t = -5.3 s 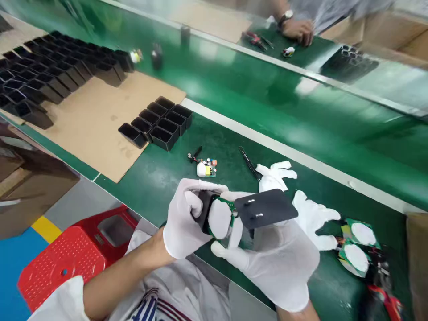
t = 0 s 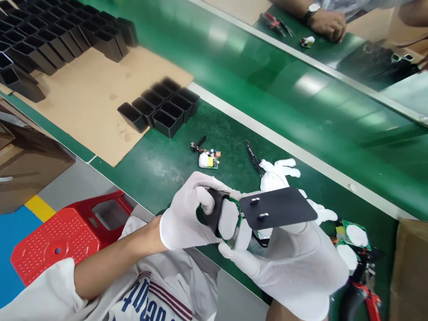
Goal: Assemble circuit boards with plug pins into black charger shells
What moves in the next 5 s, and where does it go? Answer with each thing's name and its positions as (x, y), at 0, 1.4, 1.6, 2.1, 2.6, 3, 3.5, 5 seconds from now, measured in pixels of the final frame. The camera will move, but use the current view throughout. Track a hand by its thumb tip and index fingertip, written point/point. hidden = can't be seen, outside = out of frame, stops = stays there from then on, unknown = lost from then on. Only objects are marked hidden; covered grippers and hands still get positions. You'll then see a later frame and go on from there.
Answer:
black charger shell: (214, 210) (82, 196) (84, 197) (124, 213) (143, 220) (162, 230) (170, 241) hidden
circuit board with plug-pin cap: (231, 219) (74, 193) (71, 193) (129, 211) (164, 221) (187, 239) (200, 263) (176, 236)
left hand: (248, 240)/(215, 211) (118, 217)/(75, 184) (116, 220)/(76, 185) (149, 235)/(150, 198) (177, 219)/(177, 226) (187, 269)/(181, 205) (198, 273)/(195, 215) unknown
right hand: (221, 225)/(231, 209) (79, 213)/(58, 173) (83, 202)/(76, 169) (121, 201)/(132, 186) (148, 266)/(219, 168) (160, 254)/(194, 211) (183, 285)/(213, 225) (159, 246)/(182, 210)

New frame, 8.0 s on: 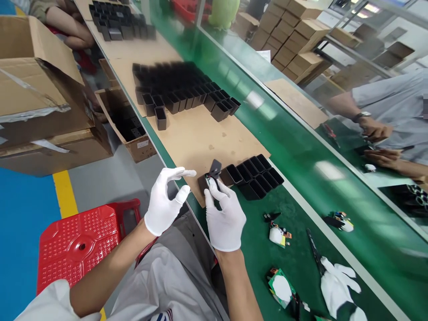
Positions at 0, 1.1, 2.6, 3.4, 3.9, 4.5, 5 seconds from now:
black charger shell: (207, 185) (207, 189) (204, 194) (206, 195) (207, 196) (222, 186) (223, 195)
circuit board with plug-pin cap: (211, 181) (211, 188) (209, 195) (212, 189) (212, 189) (227, 182) hidden
left hand: (189, 185)/(186, 171) (202, 196)/(205, 177) (205, 207)/(207, 182) (206, 195)/(206, 183) (205, 195)/(206, 184) (202, 202)/(203, 182) (196, 194)/(198, 178)
right hand: (209, 190)/(207, 181) (207, 192)/(213, 181) (216, 192)/(213, 179) (214, 194)/(211, 194) (212, 196)/(209, 197) (221, 194)/(218, 183) (226, 199)/(227, 194)

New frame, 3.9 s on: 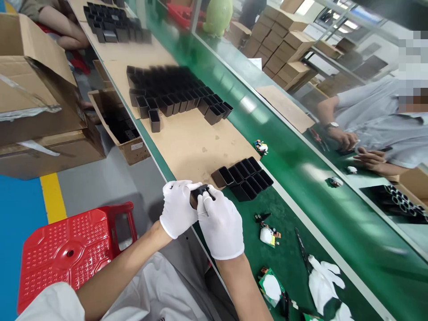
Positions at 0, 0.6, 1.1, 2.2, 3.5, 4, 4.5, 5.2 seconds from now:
black charger shell: (199, 197) (214, 187) (213, 195) (337, 312) (261, 243) (205, 184) (198, 185) (273, 225)
circuit board with plug-pin cap: (204, 191) (218, 183) hidden hidden (285, 250) (209, 181) (201, 181) hidden
left hand: (197, 196)/(198, 185) (194, 204)/(195, 183) (188, 196)/(190, 180) outside/(384, 320) (264, 250)/(275, 234) (185, 192)/(178, 182) (177, 193)/(175, 186) (212, 216)/(212, 203)
right hand: (204, 197)/(201, 198) (212, 195)/(210, 185) (217, 200)/(218, 195) outside/(315, 310) (284, 261)/(298, 256) (208, 190)/(208, 181) (197, 186)/(197, 178) unknown

